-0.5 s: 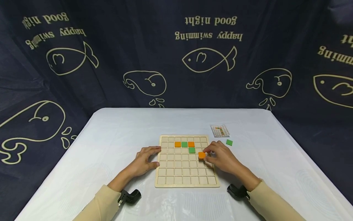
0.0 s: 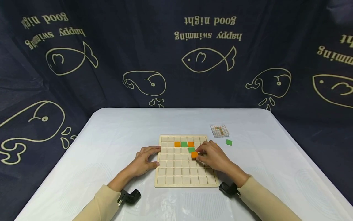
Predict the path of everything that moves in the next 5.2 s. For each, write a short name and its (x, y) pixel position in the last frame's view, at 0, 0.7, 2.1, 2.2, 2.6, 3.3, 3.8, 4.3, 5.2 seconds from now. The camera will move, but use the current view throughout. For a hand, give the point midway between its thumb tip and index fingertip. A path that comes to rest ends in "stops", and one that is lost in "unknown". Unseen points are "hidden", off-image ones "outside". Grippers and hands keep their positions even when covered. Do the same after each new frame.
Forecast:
green square tile: (229, 142) (229, 142) (229, 142) (229, 142) (229, 142) (229, 142) (229, 142) (228, 142) (212, 151)
right hand: (198, 156) (195, 158) (212, 147) (215, 145) (226, 143) (232, 143) (233, 144) (232, 143) (215, 152)

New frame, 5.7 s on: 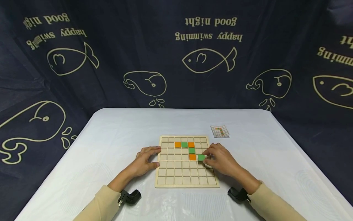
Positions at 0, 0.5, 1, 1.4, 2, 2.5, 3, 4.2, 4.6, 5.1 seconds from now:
green square tile: (201, 158) (195, 162) (194, 164) stops
right hand: (204, 160) (198, 163) (196, 166) (195, 166) (196, 165) (206, 153) (216, 145) (217, 147) stops

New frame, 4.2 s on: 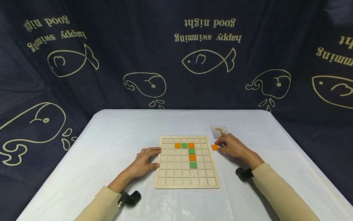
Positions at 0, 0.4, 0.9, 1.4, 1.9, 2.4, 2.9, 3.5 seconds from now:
orange square tile: (215, 147) (215, 148) (214, 149) (209, 156) (203, 164) (198, 171) (195, 172) hidden
right hand: (217, 148) (217, 149) (217, 149) (213, 158) (207, 166) (201, 171) (197, 174) unknown

